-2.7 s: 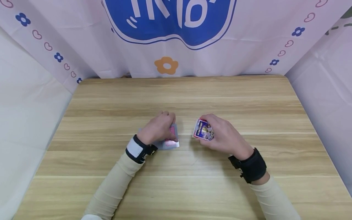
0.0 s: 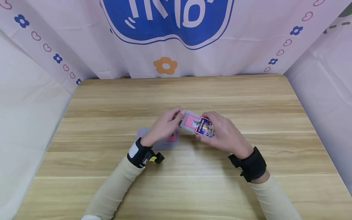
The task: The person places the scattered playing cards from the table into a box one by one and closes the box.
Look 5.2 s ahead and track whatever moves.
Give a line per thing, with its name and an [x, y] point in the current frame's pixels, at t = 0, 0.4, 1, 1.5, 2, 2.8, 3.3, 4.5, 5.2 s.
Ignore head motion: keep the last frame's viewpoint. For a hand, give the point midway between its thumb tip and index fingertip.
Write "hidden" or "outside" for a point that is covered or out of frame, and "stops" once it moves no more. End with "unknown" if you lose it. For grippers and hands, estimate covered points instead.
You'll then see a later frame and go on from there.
blue and red card box: [206, 128] [205, 130] [203, 131] [204, 130] [203, 131] [203, 131] [203, 132] [199, 133] [199, 132]
pink-backed playing card: [171, 136] [171, 136] [171, 136] [171, 136] [172, 131] [174, 128] [181, 121] [190, 130] hidden
left hand: [181, 115] [185, 123] [188, 129] [179, 123] [172, 131] [175, 128] [180, 114] [183, 128] [168, 129]
right hand: [194, 127] [193, 129] [190, 130] [192, 129] [192, 130] [191, 130] [191, 130] [188, 132] [188, 132]

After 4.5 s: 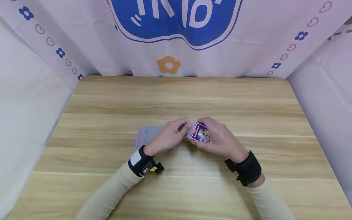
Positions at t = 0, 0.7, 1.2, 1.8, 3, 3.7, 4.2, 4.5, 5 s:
pink-backed playing card: [169, 137] [169, 137] [169, 135] [175, 127] [194, 126] [194, 128] hidden hidden hidden
left hand: [186, 128] [170, 129] [169, 132] [175, 125] [181, 119] [188, 132] [173, 127] [165, 129] [167, 131]

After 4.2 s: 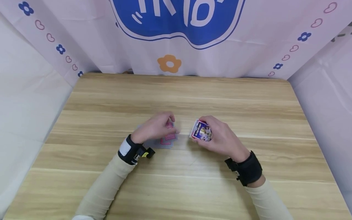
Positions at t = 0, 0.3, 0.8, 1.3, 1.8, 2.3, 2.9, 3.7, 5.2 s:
pink-backed playing card: [169, 131] [169, 130] [170, 130] [177, 121] [184, 121] [194, 124] [193, 128] hidden hidden
pink-backed playing card: hidden hidden hidden [166, 137] [166, 137] [166, 137] [166, 136] [167, 135] [178, 123]
left hand: [173, 126] [164, 129] [167, 130] [175, 117] [182, 118] [180, 118] [186, 129] [166, 131] [176, 123]

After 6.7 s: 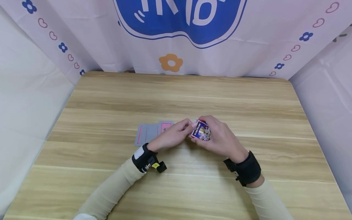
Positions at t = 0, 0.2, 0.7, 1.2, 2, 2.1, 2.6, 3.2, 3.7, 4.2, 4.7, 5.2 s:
pink-backed playing card: [166, 131] [166, 130] [167, 130] [173, 126] [181, 122] [181, 122] [182, 121] [188, 125] [193, 127] hidden hidden hidden
left hand: [190, 128] [185, 124] [167, 128] [174, 123] [179, 115] [179, 115] [180, 114] [185, 119] [186, 124] [185, 124] [163, 131] [164, 130]

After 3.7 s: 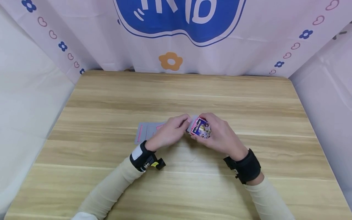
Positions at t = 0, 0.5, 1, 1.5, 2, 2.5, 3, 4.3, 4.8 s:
pink-backed playing card: hidden hidden [164, 132] [165, 131] [168, 128] [177, 121] [183, 121] [193, 126] hidden
left hand: [186, 123] [185, 123] [163, 129] [164, 128] [170, 127] [177, 118] [181, 119] [189, 126] [164, 126]

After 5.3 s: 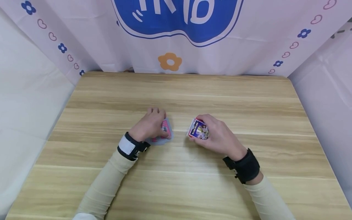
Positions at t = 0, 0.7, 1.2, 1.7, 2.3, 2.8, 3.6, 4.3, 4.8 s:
pink-backed playing card: [164, 129] [170, 122] [178, 122] [187, 124] [192, 124] [192, 126] hidden hidden hidden
pink-backed playing card: hidden hidden hidden [160, 128] [160, 128] [160, 128] [161, 128] [163, 125] [176, 123]
left hand: [163, 127] [170, 122] [177, 120] [184, 118] [183, 121] [186, 125] [157, 125] [161, 124] [174, 122]

